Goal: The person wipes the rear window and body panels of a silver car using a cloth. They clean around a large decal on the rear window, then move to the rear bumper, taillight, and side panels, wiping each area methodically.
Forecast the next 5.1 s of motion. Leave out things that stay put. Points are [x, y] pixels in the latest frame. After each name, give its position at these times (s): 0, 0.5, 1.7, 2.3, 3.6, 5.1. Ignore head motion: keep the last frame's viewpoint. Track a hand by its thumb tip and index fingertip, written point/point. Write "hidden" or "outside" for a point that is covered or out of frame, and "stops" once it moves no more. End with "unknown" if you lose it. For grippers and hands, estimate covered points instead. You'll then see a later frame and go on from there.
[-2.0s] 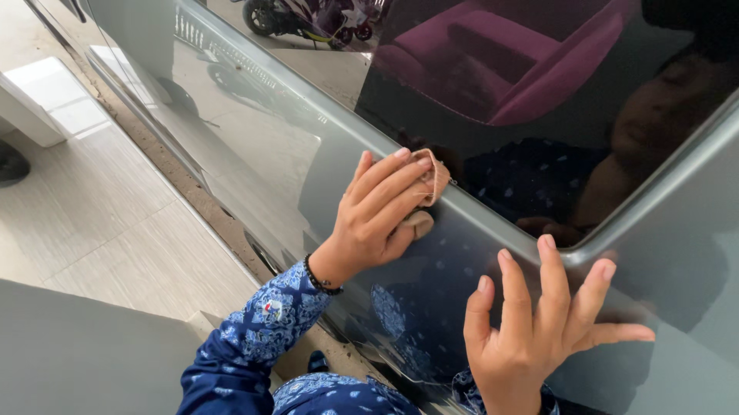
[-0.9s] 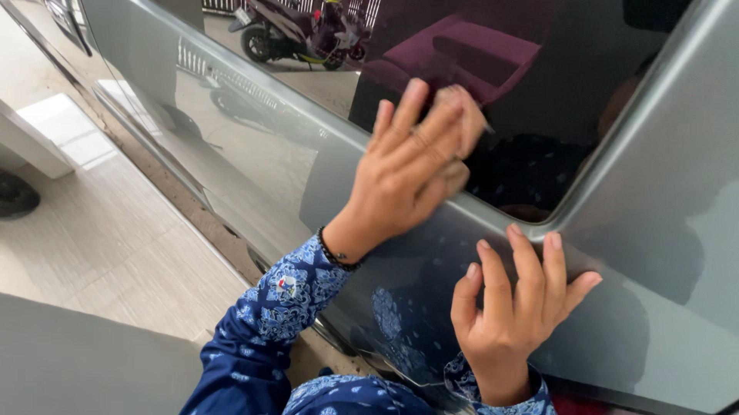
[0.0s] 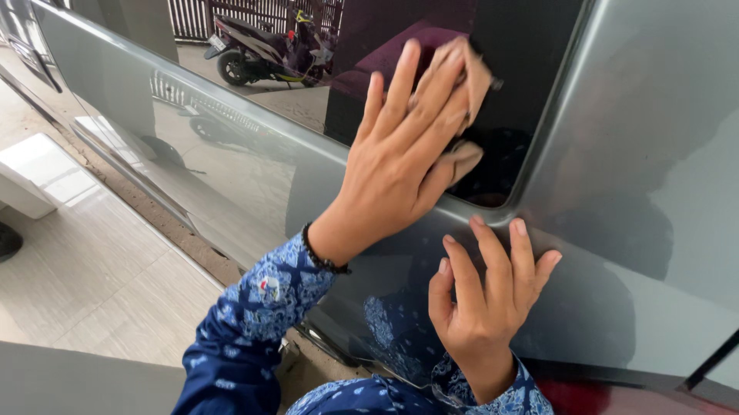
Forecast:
tan cloth: [465, 101] [449, 165] [288, 131] [330, 208] [265, 214] [374, 232]
left hand: [444, 150]/[468, 90] [421, 187]/[466, 170] [293, 152]/[287, 125] [333, 231]/[328, 203] [267, 216]/[258, 204] [375, 244]/[371, 228]
right hand: [449, 258]/[451, 240] [441, 275]/[439, 252] [438, 293]/[441, 272] [438, 296]/[443, 280] [441, 298]/[442, 282] [437, 297]/[431, 281]

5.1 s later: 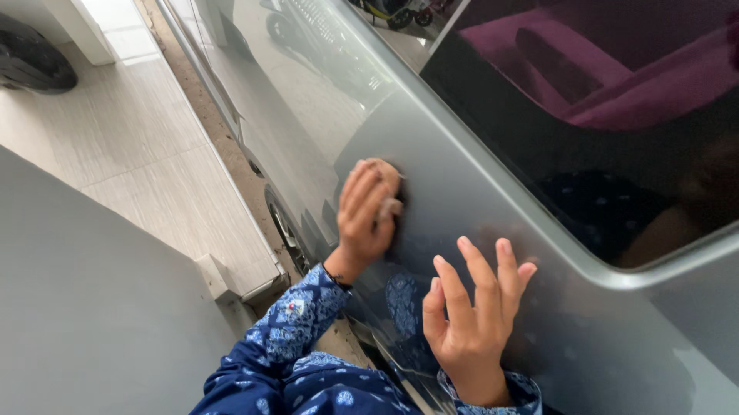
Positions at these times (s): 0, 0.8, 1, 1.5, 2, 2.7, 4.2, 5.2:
tan cloth: [385, 187] [362, 172] [334, 167] [390, 210] [424, 216] [501, 192] [546, 170] [355, 18]
left hand: [381, 200]/[383, 182] [368, 190]/[361, 166] [344, 178]/[334, 160] [397, 225]/[391, 203] [432, 237]/[426, 215] [499, 216]/[512, 191] [543, 193]/[568, 168] [358, 40]/[363, 10]
right hand: [439, 278]/[437, 259] [438, 286]/[439, 266] [437, 293]/[438, 274] [445, 289]/[439, 269] [478, 285]/[479, 268] [563, 273]/[569, 260] [584, 265]/[589, 245] [536, 242]/[545, 221]

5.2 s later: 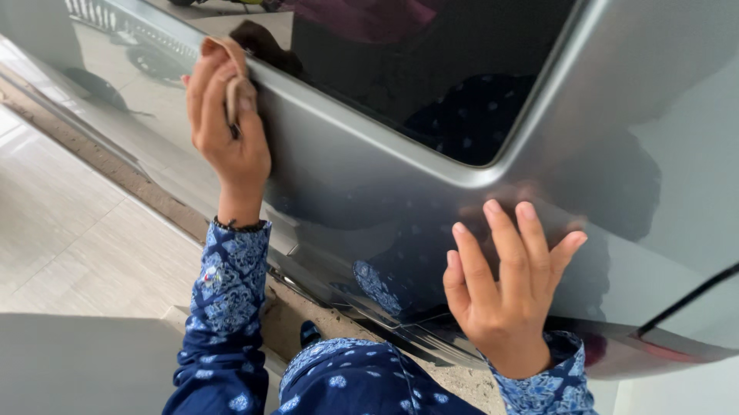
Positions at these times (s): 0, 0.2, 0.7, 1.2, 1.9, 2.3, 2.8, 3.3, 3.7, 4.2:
tan cloth: [231, 74] [250, 92] [229, 102] [307, 135] [221, 94] [307, 199] [300, 155] [513, 272] [548, 288] [673, 365]
left hand: [241, 92]/[235, 65] [266, 114]/[252, 85] [242, 122]/[225, 98] [311, 160]/[308, 128] [239, 115]/[217, 86] [315, 209]/[307, 184] [313, 175]/[303, 144] [403, 367]/[433, 224] [380, 259]/[382, 220] [402, 296]/[399, 219]
right hand: [456, 253]/[462, 229] [445, 254]/[452, 232] [370, 243]/[375, 222] [385, 268]/[389, 252] [382, 255]/[386, 243] [382, 260]/[383, 249] [432, 283]/[429, 270] [481, 297]/[538, 291] [558, 309]/[574, 285] [699, 373]/[705, 366]

